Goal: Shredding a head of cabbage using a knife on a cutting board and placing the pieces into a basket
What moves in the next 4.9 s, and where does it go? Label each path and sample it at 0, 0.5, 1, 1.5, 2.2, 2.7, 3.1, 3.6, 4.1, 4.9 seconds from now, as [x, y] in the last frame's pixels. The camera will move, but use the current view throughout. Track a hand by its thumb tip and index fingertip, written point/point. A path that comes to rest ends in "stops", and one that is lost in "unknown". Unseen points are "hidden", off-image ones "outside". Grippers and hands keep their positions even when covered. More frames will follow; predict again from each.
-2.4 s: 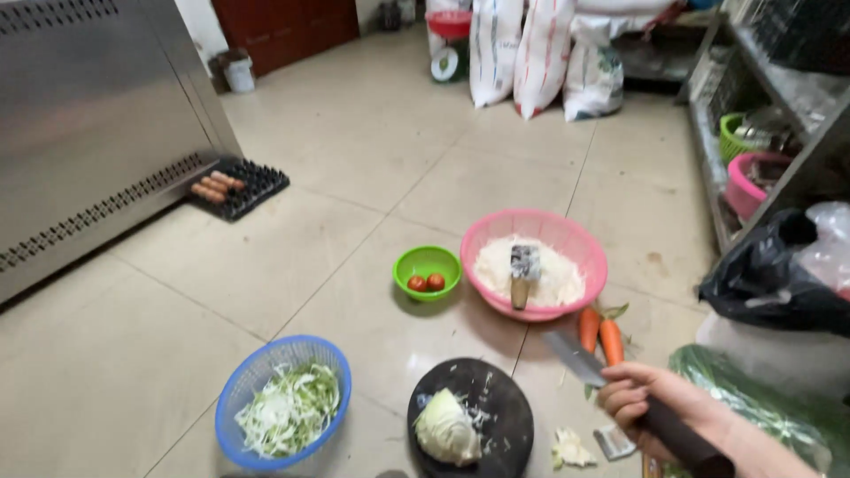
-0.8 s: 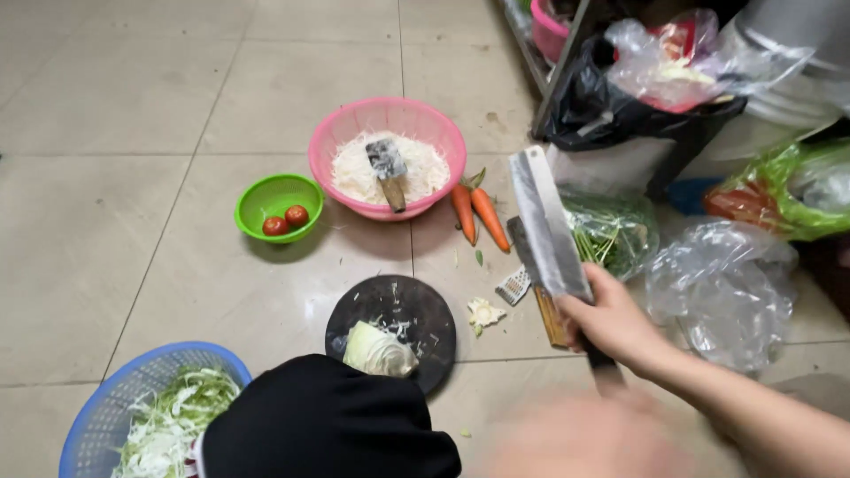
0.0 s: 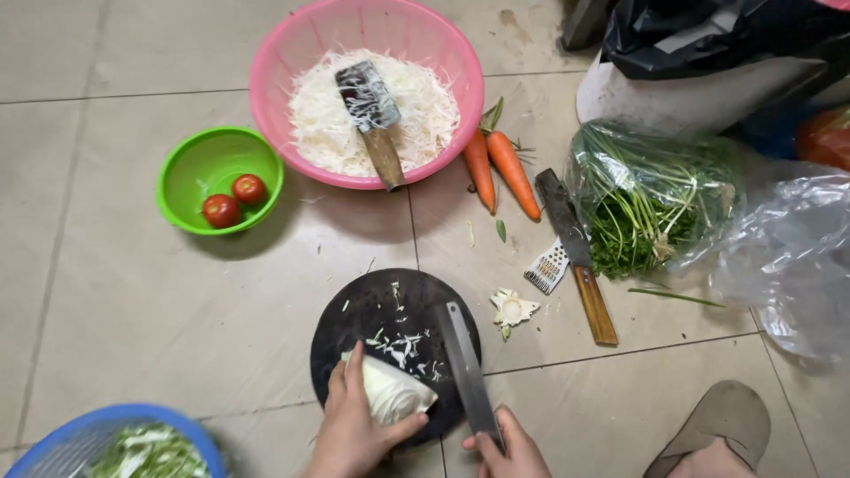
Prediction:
steel cleaver with dark handle: [470, 378] [444, 331] [408, 330] [406, 331] [445, 379] [447, 380] [430, 372] [406, 366] [400, 367] [379, 393]
cabbage wedge: [390, 390] [365, 385] [367, 391] [388, 388] [396, 384] [402, 383] [406, 383] [403, 379] [404, 377] [403, 390]
left hand: [423, 423]/[359, 348] [374, 423]/[325, 391] [366, 413]/[333, 389] [418, 430]/[339, 371] [433, 418]/[347, 378] [435, 420]/[350, 379] [438, 421]/[356, 380] [430, 417]/[351, 378] [434, 422]/[354, 381] [423, 431]/[356, 389]
right hand: [479, 433]/[483, 417] [438, 387]/[443, 394] [419, 389]/[420, 393] [437, 394]/[439, 394] [496, 435]/[501, 418] [496, 433]/[520, 428] [473, 422]/[492, 416] [452, 415]/[459, 401] [461, 426]/[455, 411] outside/[432, 456]

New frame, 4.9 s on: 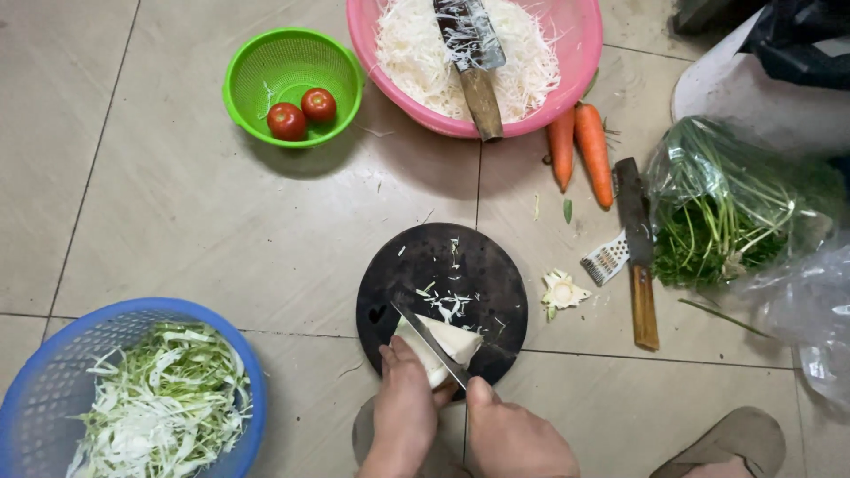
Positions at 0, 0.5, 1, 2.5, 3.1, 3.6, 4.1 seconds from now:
steel cleaver with dark handle: [434, 348] [440, 350] [441, 347] [476, 358] [477, 370] [457, 354] [461, 359]
left hand: [453, 390]/[390, 338] [455, 389]/[397, 334] [450, 391]/[395, 332] [430, 389]/[417, 360] [450, 382]/[407, 352] [447, 374]/[404, 352] [461, 377]/[411, 356]
right hand: [467, 464]/[483, 418] [502, 431]/[493, 415] [482, 439]/[495, 404] [510, 422]/[518, 423] [513, 429]/[525, 431] [487, 419]/[492, 397] [490, 417]/[493, 402]

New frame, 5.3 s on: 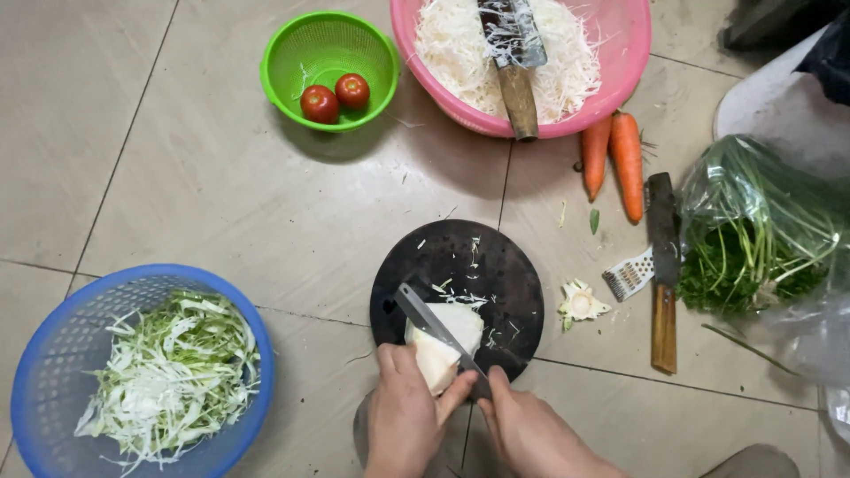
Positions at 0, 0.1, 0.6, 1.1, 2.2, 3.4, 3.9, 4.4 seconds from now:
steel cleaver with dark handle: [444, 339] [448, 344] [447, 345] [450, 348] [477, 342] [542, 331] [519, 341] [482, 359]
cabbage wedge: [445, 340] [446, 340] [445, 337] [450, 341] [466, 343] [475, 351] stops
triangular white cabbage core piece: hidden hidden hidden hidden [416, 348] [384, 285] stops
left hand: [466, 373]/[415, 363] [474, 380]/[417, 365] [455, 366]/[417, 353] [452, 368]/[416, 349] [463, 365]/[439, 345] [472, 368]/[427, 339] [480, 366]/[421, 333] [478, 363]/[427, 327]
right hand: [478, 402]/[488, 386] [480, 410]/[493, 394] [477, 411]/[486, 399] [484, 409]/[496, 406] [507, 406]/[514, 405] [535, 382]/[548, 392] [544, 406]/[537, 363] [544, 444]/[520, 383]

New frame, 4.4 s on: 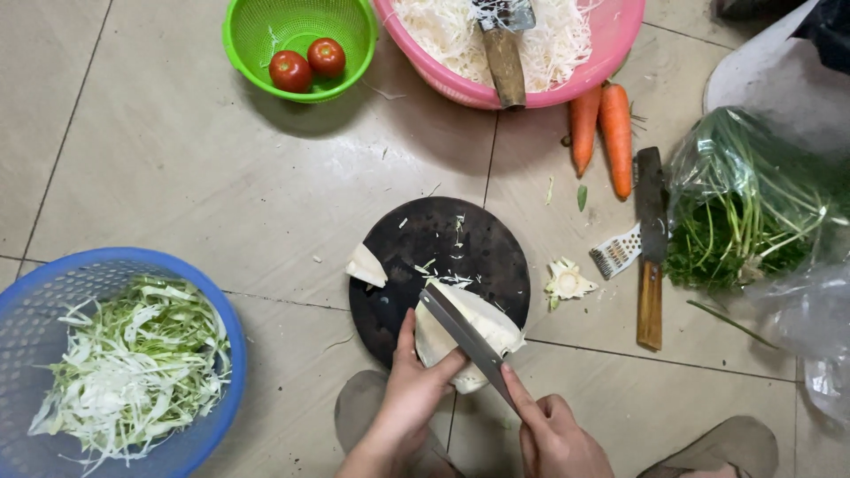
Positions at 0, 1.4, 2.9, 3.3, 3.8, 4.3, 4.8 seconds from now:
steel cleaver with dark handle: [470, 343] [662, 310] [479, 300] [460, 270] [464, 338] [471, 320] [451, 330]
cabbage wedge: [467, 335] [473, 341] [438, 282] [434, 290] [437, 284] [424, 287] [429, 307]
triangular white cabbage core piece: [367, 267] [535, 255] [607, 275] stops
left hand: [466, 347]/[413, 311] [536, 246]/[521, 231] [412, 311]/[399, 246] [429, 334]/[416, 266] [429, 324]/[411, 262] [427, 330]/[408, 265] [410, 343]/[411, 284]
right hand: [534, 428]/[510, 366] [630, 368]/[632, 380] [502, 361]/[499, 336] [508, 362]/[498, 321] [524, 436]/[516, 378] [536, 411]/[523, 360] [496, 414]/[496, 379]

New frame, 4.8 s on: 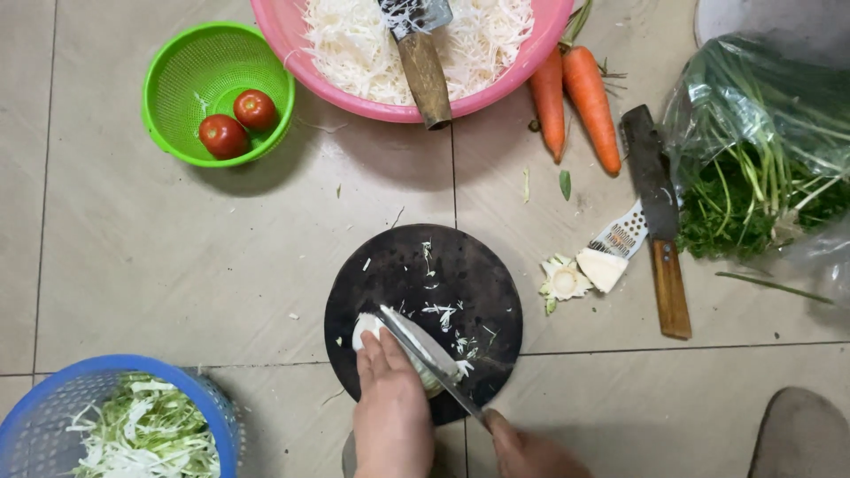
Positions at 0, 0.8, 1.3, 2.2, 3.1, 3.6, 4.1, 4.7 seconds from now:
steel cleaver with dark handle: [434, 365] [444, 357] [460, 374] [453, 369] [426, 332] [424, 316] [445, 370] [428, 341]
cabbage wedge: [405, 347] [400, 329] [402, 328] [400, 326] [398, 332] stops
left hand: [388, 392]/[380, 329] [387, 382]/[370, 318] [402, 370]/[378, 310] [384, 368]/[376, 309] [385, 371]/[379, 304] [401, 376]/[377, 305] [388, 368]/[369, 310] [385, 361]/[376, 309]
right hand: [491, 454]/[491, 410] [510, 420]/[520, 415] [522, 466]/[536, 452] [514, 462]/[523, 451] [473, 397]/[483, 394] [463, 379]/[475, 380] [531, 446]/[531, 452] [488, 413]/[489, 401]

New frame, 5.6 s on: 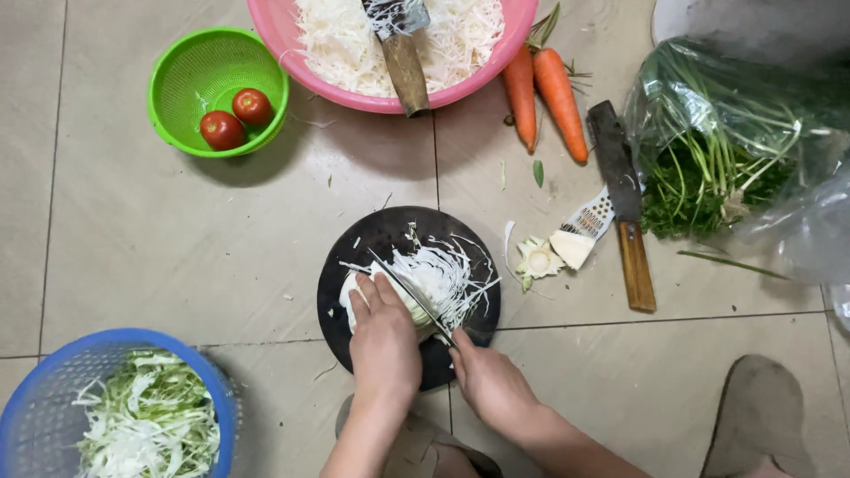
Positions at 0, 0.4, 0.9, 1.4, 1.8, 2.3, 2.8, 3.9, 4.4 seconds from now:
steel cleaver with dark handle: [413, 299] [426, 324] [405, 306] [423, 351] [426, 352] [404, 314] [409, 313] [410, 346] [412, 337]
left hand: [380, 330]/[372, 276] [370, 359]/[362, 287] [370, 352]/[361, 288] [372, 349]/[352, 289] [380, 352]/[351, 289] [375, 342]/[359, 290] [372, 353]/[358, 290] [377, 354]/[349, 296] [368, 353]/[351, 295]
right hand: [451, 357]/[458, 353] [471, 385]/[479, 387] [445, 354]/[456, 356] [501, 416]/[502, 419] [494, 433]/[498, 429] [461, 378]/[451, 355] [453, 370]/[463, 369] [495, 415]/[481, 384] [503, 427]/[480, 389]

